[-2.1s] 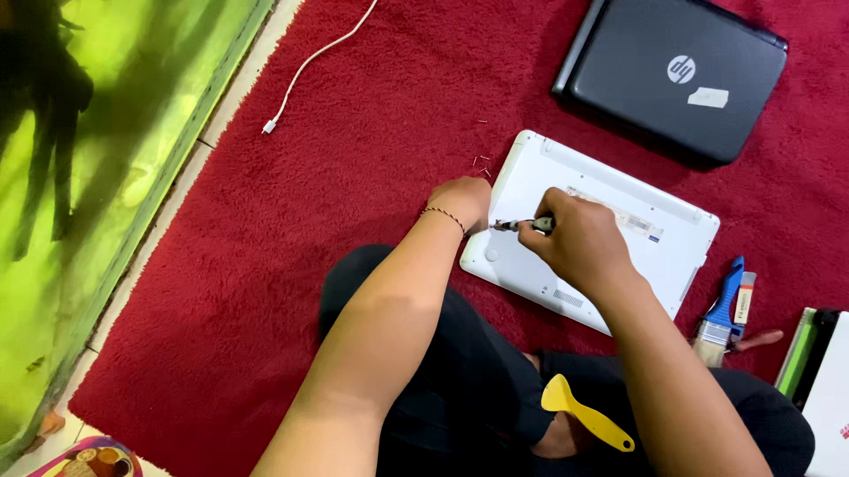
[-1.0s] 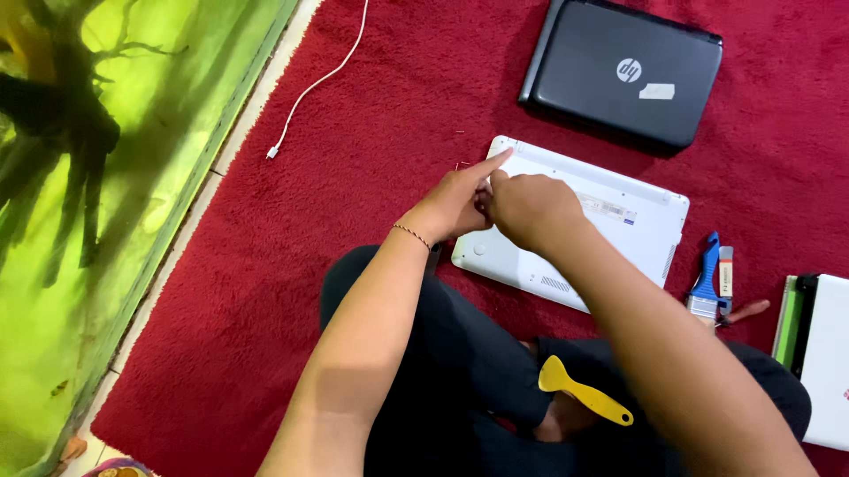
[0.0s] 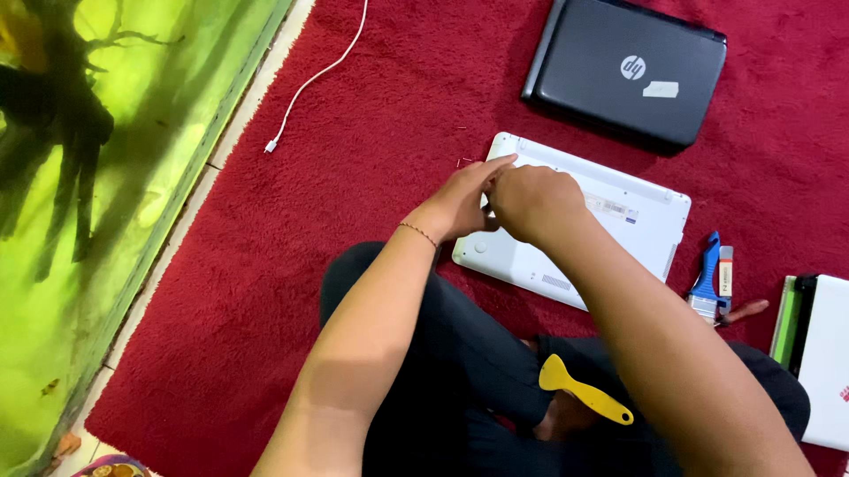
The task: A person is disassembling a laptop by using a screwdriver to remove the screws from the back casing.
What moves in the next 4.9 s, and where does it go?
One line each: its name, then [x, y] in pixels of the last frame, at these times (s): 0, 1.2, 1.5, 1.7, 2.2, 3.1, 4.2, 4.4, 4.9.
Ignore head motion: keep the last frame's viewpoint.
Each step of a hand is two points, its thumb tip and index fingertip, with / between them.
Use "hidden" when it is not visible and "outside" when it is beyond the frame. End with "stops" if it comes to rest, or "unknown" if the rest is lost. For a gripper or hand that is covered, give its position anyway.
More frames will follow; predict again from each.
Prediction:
black and white precision screwdriver: [488, 208] [486, 204] [483, 199] [485, 194] [491, 212] [489, 212] [530, 214] [658, 239] [664, 260]
tiny laptop screw: hidden hidden hidden hidden hidden hidden hidden [577, 200] [586, 222]
left hand: [503, 223]/[522, 157] [501, 222]/[520, 175] [495, 215]/[513, 164] [497, 216]/[518, 168] [456, 173]/[463, 161] [464, 144]/[461, 142] [524, 162]/[525, 151] [563, 199]/[570, 192] [575, 222]/[578, 221]
right hand: [506, 204]/[516, 179] [512, 196]/[514, 168] [512, 204]/[514, 181] [493, 204]/[510, 163] [498, 207]/[511, 195] [503, 210]/[515, 202] [529, 215]/[549, 209] [658, 244]/[688, 242] [671, 265]/[696, 266]

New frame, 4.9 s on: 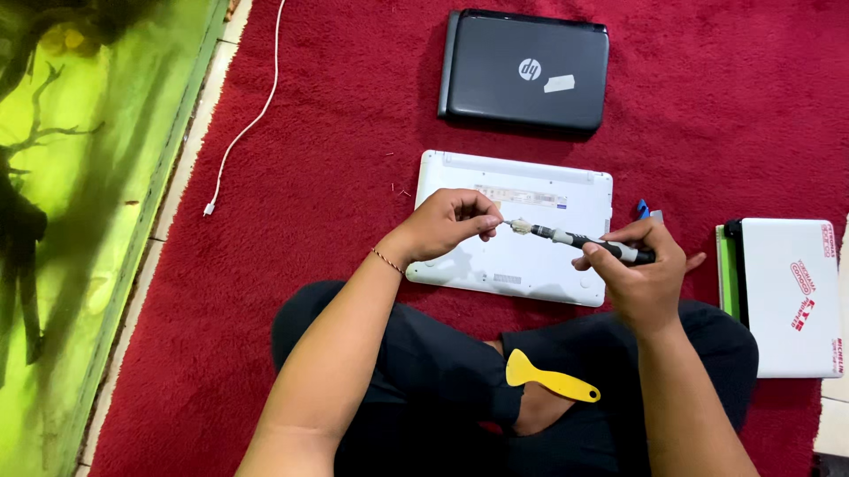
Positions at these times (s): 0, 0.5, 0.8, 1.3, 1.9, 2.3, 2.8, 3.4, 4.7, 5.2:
black and white precision screwdriver: [578, 241] [585, 243] [650, 249] [661, 267] [654, 266] [645, 259] [641, 259] [638, 259] [641, 247] [627, 254]
tiny laptop screw: [504, 221] [513, 235] [587, 238] hidden hidden hidden hidden hidden hidden hidden
left hand: [494, 223]/[498, 222] [505, 238]/[511, 233] [543, 258]/[549, 230] [573, 281]/[589, 258] [576, 280]/[594, 264] [600, 282]/[608, 238] [639, 262]/[668, 208] [650, 277]/[665, 198] [624, 250]/[662, 202] [618, 279]/[644, 217]
right hand: [584, 244]/[606, 240] [592, 245]/[614, 235] [654, 251]/[675, 245] [662, 269]/[679, 263] [654, 269]/[671, 262] [646, 264]/[656, 256] [662, 246]/[666, 243] [647, 245]/[664, 247] [645, 247]/[666, 243] [639, 254]/[643, 236]

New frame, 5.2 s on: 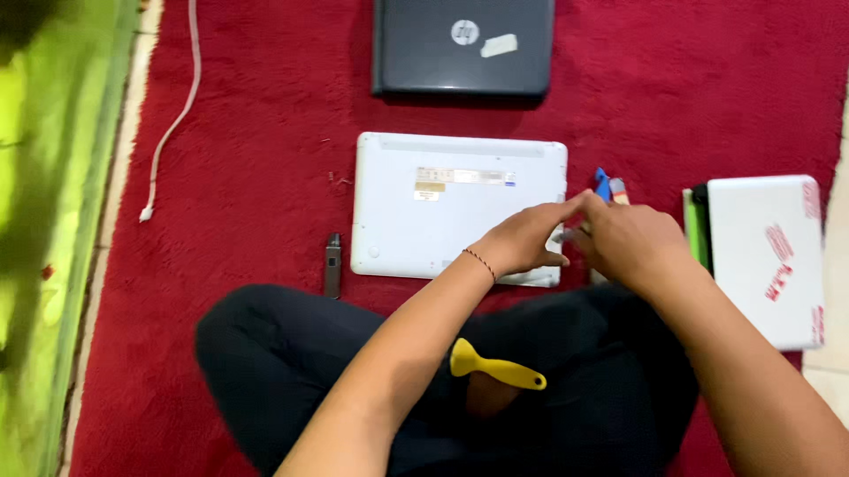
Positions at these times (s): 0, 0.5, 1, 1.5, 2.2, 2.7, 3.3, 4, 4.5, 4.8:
black and white precision screwdriver: [570, 235] [578, 233] [612, 233] [618, 249] [623, 250] [629, 254] [597, 274] [608, 276] stops
left hand: [566, 260]/[591, 191] [337, 175]/[351, 183] [358, 161]/[360, 159] [519, 233]/[522, 226] [523, 236]/[526, 230] [529, 244]/[530, 236] [525, 288]/[538, 274] [545, 281]/[545, 276] [541, 286]/[545, 271] [534, 285]/[542, 275]
right hand: [581, 234]/[590, 213] [571, 238]/[595, 227] [613, 231]/[635, 227] [625, 241]/[652, 246] [632, 243]/[662, 250] [635, 247]/[669, 256] [596, 275]/[612, 266] [608, 274]/[624, 268] [605, 278]/[621, 270] [606, 279]/[619, 274]

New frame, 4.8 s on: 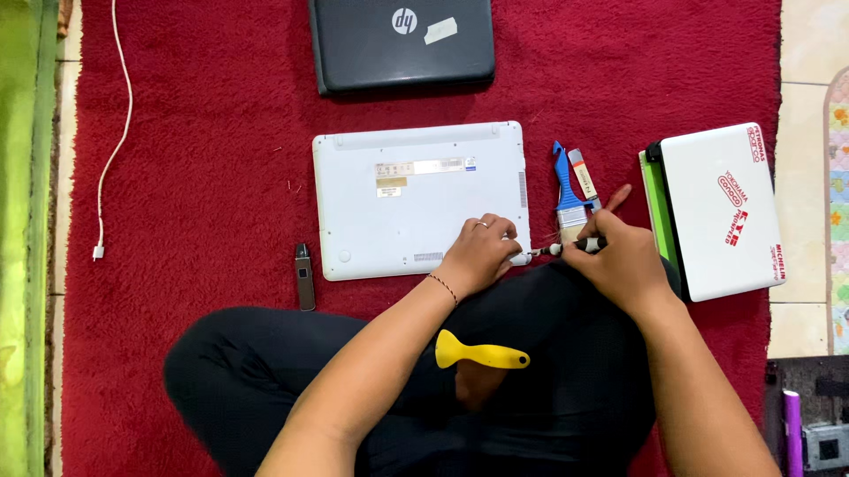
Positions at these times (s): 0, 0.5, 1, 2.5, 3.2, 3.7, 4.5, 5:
black and white precision screwdriver: [570, 246] [559, 248] [543, 235] [544, 239] [558, 237] [559, 236] [548, 257] [425, 237]
left hand: [506, 264]/[513, 252] [508, 264]/[518, 241] [551, 247]/[569, 196] [548, 248]/[572, 191] [552, 252]/[566, 186] [551, 251]/[571, 188] [414, 240]/[421, 198] [282, 192]/[290, 183]
right hand: [572, 247]/[584, 240] [556, 253]/[569, 241] [544, 243]/[568, 242] [549, 239]/[572, 239] [554, 238]/[574, 228] [549, 245]/[569, 225] [547, 259]/[567, 253] [431, 247]/[442, 229]

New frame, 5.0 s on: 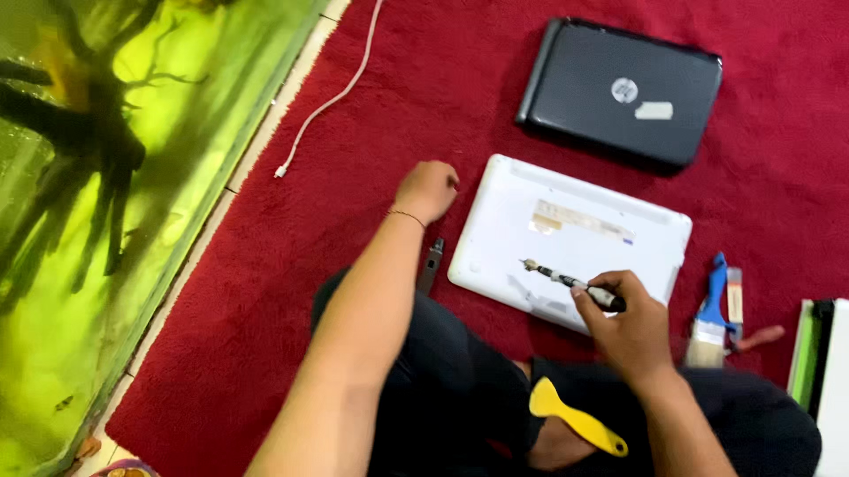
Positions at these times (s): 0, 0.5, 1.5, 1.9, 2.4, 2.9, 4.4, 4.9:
black and white precision screwdriver: [573, 284] [574, 277] [667, 305] [660, 306] [637, 325] [625, 329] [612, 313] [610, 315]
left hand: [450, 188]/[458, 183] [462, 183]/[468, 187] [586, 257]/[592, 254] [581, 263]/[588, 263] [548, 294]/[564, 291] [542, 317]/[564, 315] [595, 328]/[641, 280] [608, 329]/[653, 271]
right hand: [576, 295]/[592, 284] [578, 283]/[593, 279] [676, 304]/[696, 312] [670, 307]/[694, 312] [643, 329]/[665, 324] [629, 333]/[643, 330] [606, 323]/[630, 308] [621, 318]/[641, 325]

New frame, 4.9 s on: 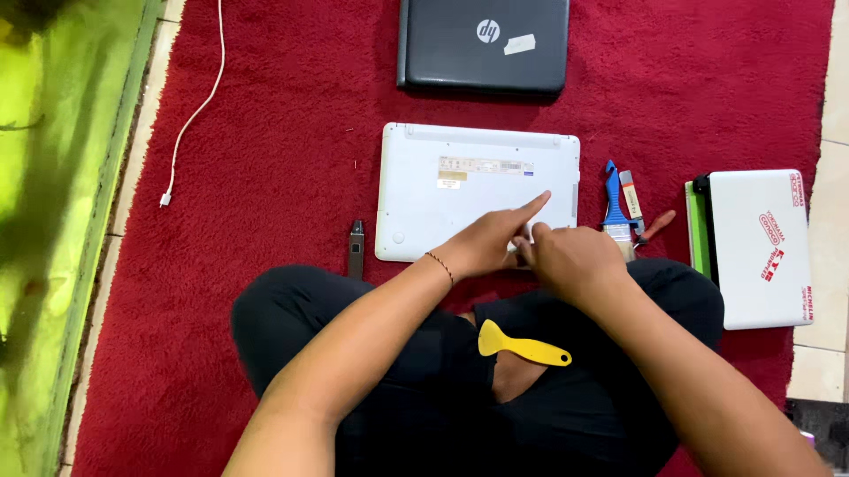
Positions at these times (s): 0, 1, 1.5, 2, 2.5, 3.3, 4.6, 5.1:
black and white precision screwdriver: [521, 245] [515, 255] [516, 259] [550, 225] [585, 208] [580, 213] [482, 251] [463, 254]
left hand: [524, 259]/[546, 194] [435, 193]/[439, 154] [351, 167]/[351, 166] [390, 146]/[394, 143] [489, 184]/[493, 180] [493, 195]/[498, 183] [445, 248]/[447, 232] [452, 266]/[461, 227]
right hand: [529, 245]/[549, 246] [537, 261]/[533, 254] [518, 264]/[545, 264] [562, 236]/[576, 226] [602, 210]/[619, 207] [596, 214]/[617, 210] [491, 253]/[499, 246] [471, 254]/[483, 250]

